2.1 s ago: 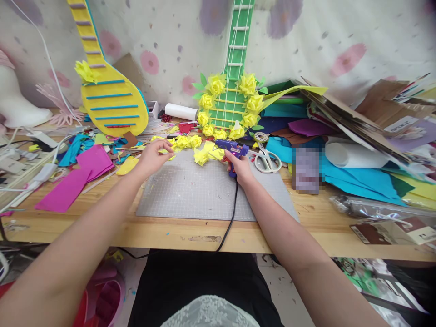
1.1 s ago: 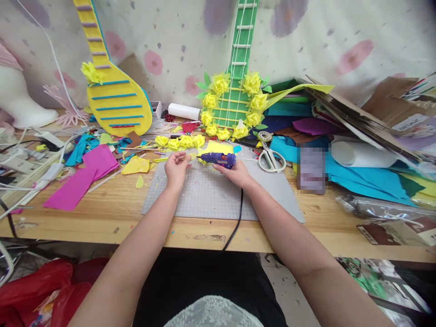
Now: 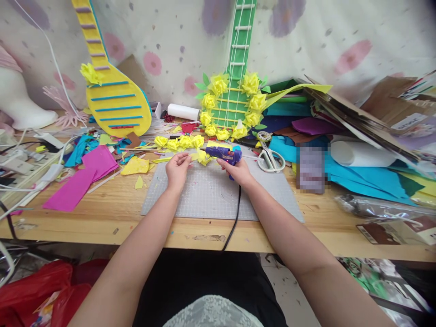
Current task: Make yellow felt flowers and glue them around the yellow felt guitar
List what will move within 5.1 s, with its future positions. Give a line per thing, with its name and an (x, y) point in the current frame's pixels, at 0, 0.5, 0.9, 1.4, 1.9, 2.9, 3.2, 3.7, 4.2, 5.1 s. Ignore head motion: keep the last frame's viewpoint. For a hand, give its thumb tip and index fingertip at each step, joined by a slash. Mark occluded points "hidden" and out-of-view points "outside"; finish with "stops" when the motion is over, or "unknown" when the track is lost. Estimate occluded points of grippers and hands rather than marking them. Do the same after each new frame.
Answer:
purple glue gun: (225, 154) (219, 158) (220, 158) (222, 156) (242, 144) stops
left hand: (192, 157)/(188, 154) (193, 156)/(189, 153) (193, 156)/(188, 153) (191, 156)/(185, 154) (190, 158)/(185, 155) (190, 155)/(187, 155) (194, 149)/(191, 150) (200, 154)/(196, 148) (202, 155)/(197, 148) (204, 150)/(197, 147)
right hand: (217, 161)/(220, 165) (213, 165)/(214, 166) (214, 164)/(216, 166) (216, 161)/(219, 163) (235, 145)/(235, 157) stops

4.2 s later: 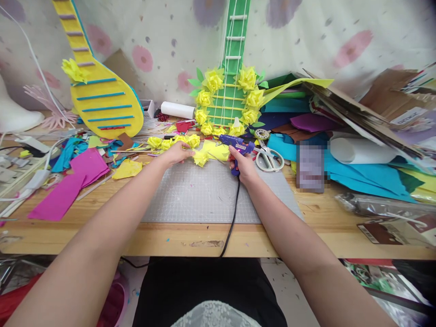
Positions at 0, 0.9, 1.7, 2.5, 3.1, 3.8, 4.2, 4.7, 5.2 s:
purple glue gun: (236, 144) (236, 145) (236, 145) (236, 146) (235, 147) (227, 151) (219, 159) (215, 162) (215, 162)
small yellow felt petal: (131, 187) (131, 187) (131, 187) (131, 187) (131, 187) (180, 156) (187, 158) (186, 160) (186, 161)
left hand: (198, 156)/(192, 148) (200, 150)/(192, 147) (201, 156)/(194, 148) (178, 145)/(176, 146) (126, 187)/(134, 183) (185, 159)/(179, 158) (188, 160)/(186, 162) stops
right hand: (230, 146)/(231, 157) (230, 145)/(231, 157) (230, 146)/(230, 157) (229, 147)/(230, 158) (229, 147)/(229, 159) (219, 156)/(221, 161) (212, 165)/(215, 167) (209, 170)/(208, 164) (209, 169)/(208, 163)

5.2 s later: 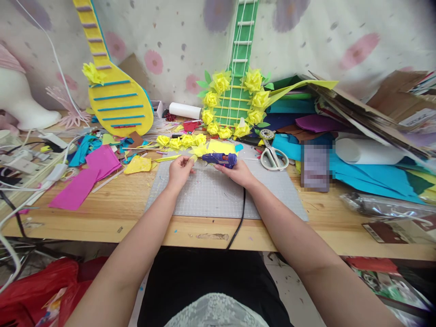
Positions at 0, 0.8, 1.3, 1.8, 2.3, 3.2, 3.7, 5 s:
purple glue gun: (221, 159) (221, 159) (223, 157) (220, 160) (220, 160) (224, 156) (221, 159) (243, 144)
small yellow felt petal: (193, 158) (195, 158) (198, 159) (194, 159) (195, 160) (195, 157) (194, 158) (183, 152)
left hand: (195, 159)/(193, 161) (197, 160)/(194, 163) (199, 160)/(197, 162) (196, 159)/(194, 157) (195, 160)/(195, 157) (195, 160)/(194, 157) (195, 160)/(194, 156) (185, 152)/(179, 155)
right hand: (215, 166)/(214, 161) (215, 166)/(213, 160) (216, 163)/(216, 161) (215, 167)/(213, 161) (214, 168)/(212, 162) (217, 163)/(217, 158) (215, 166)/(214, 161) (237, 144)/(236, 155)

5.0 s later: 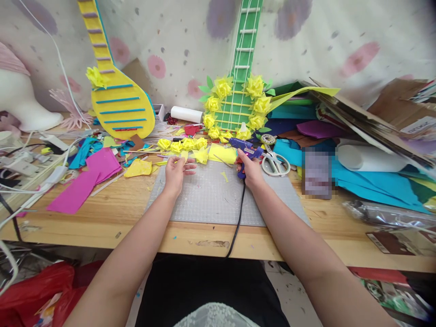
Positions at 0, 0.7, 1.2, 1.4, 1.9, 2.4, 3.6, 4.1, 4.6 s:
small yellow felt petal: (184, 156) (188, 151) (196, 155) (197, 156) (198, 155) (199, 155) hidden hidden hidden
left hand: (186, 156)/(180, 159) (191, 154)/(193, 153) (194, 157)/(196, 154) (195, 158)/(197, 155) (196, 158)/(198, 157) (197, 159)/(199, 158) (193, 168)/(202, 149) stops

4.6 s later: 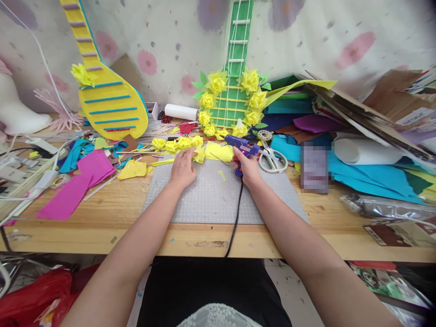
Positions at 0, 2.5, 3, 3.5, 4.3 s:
purple glue gun: (241, 146) (257, 150) (257, 151) (261, 144) (244, 150)
golden yellow felt scrap: (133, 170) (131, 168) (133, 149) (135, 126) (175, 134)
white glue stick: (100, 186) (100, 186) (137, 167) (170, 150) (205, 161)
left hand: (190, 168)/(197, 146) (137, 162)/(135, 161) unknown
right hand: (234, 147)/(235, 157) (248, 151)/(249, 158) (248, 151)/(249, 159) (247, 150)/(251, 152) (232, 169)/(232, 159)

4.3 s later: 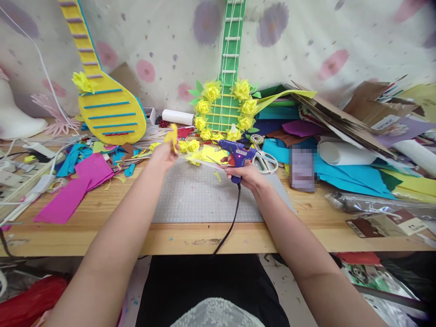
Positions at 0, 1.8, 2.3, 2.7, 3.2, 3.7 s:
purple glue gun: (237, 153) (259, 146) (254, 156) stops
golden yellow felt scrap: (173, 138) (240, 155) stops
white glue stick: (202, 163) (126, 163) (132, 165) stops
left hand: (175, 141)/(174, 137) (140, 161)/(134, 163) (200, 165)/(203, 160) (244, 172)/(240, 162) (238, 170)/(240, 166) (195, 155)/(192, 162)
right hand: (227, 170)/(227, 161) (252, 154)/(258, 149) (245, 163)/(248, 163) (246, 162)/(250, 161) (246, 162)/(253, 159) (262, 151)/(278, 138)

